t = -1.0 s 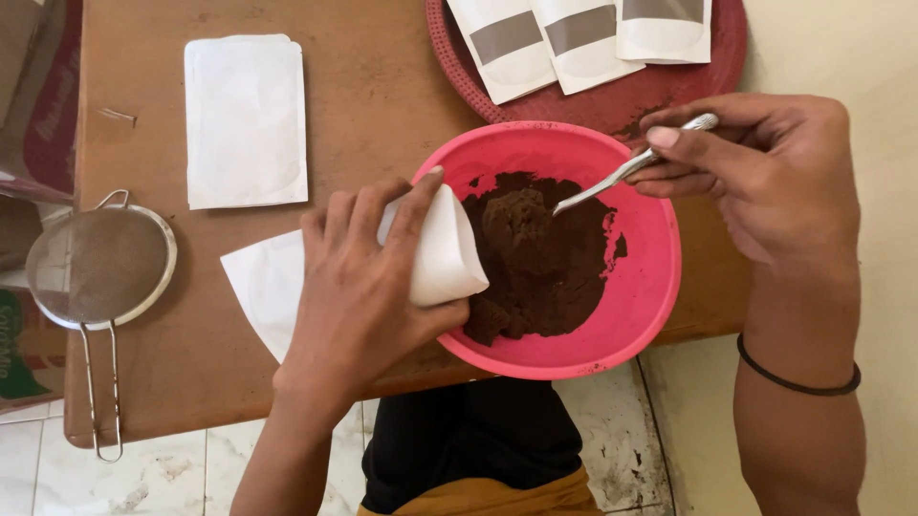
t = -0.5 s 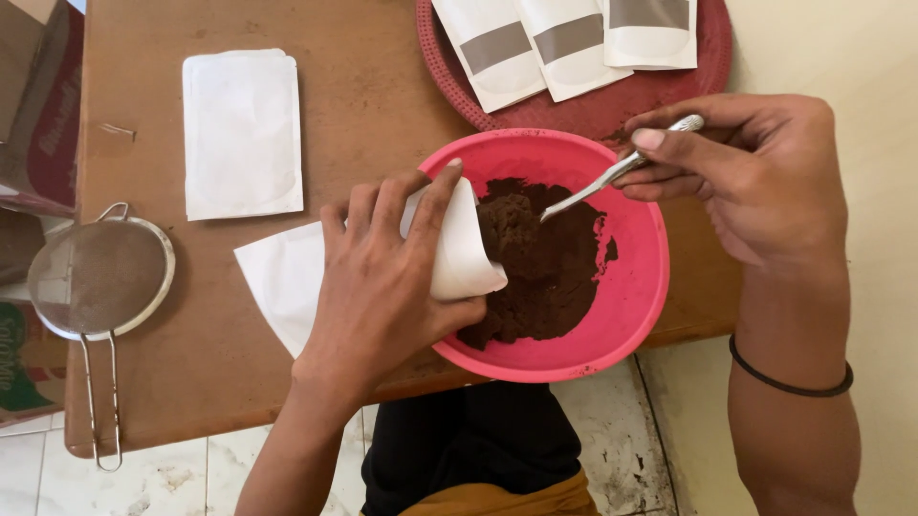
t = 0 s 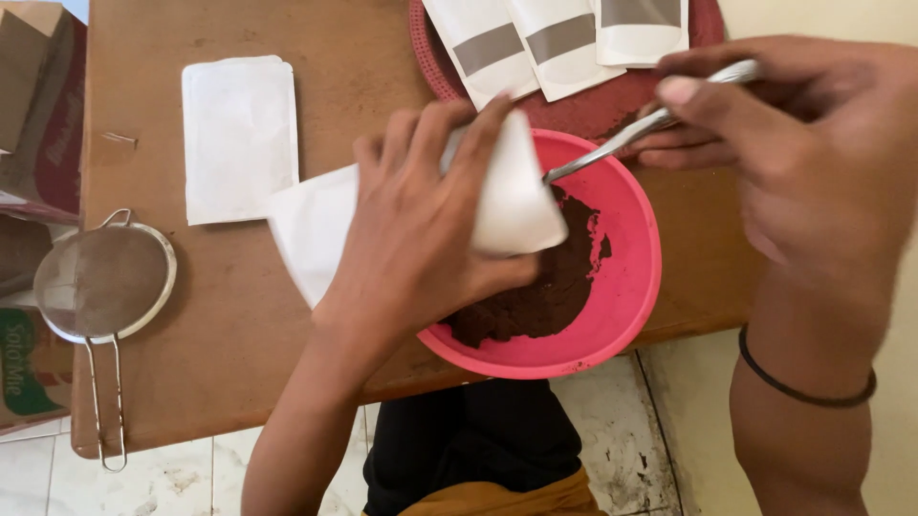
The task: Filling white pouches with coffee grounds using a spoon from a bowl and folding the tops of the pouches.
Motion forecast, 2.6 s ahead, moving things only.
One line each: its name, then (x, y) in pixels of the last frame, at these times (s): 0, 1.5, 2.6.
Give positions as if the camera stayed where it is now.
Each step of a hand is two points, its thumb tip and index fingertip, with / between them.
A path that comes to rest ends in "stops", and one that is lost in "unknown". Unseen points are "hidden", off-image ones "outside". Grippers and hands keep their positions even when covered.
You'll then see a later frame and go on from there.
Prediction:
open white paper pouch: (419, 208) (317, 149) (337, 268)
metal spoon: (610, 148) (654, 125) (617, 194)
left hand: (536, 263)/(504, 97) (432, 214)/(183, 53) (447, 311)/(403, 171)
right hand: (662, 75)/(665, 60) (791, 204)/(778, 149) (679, 150)/(682, 133)

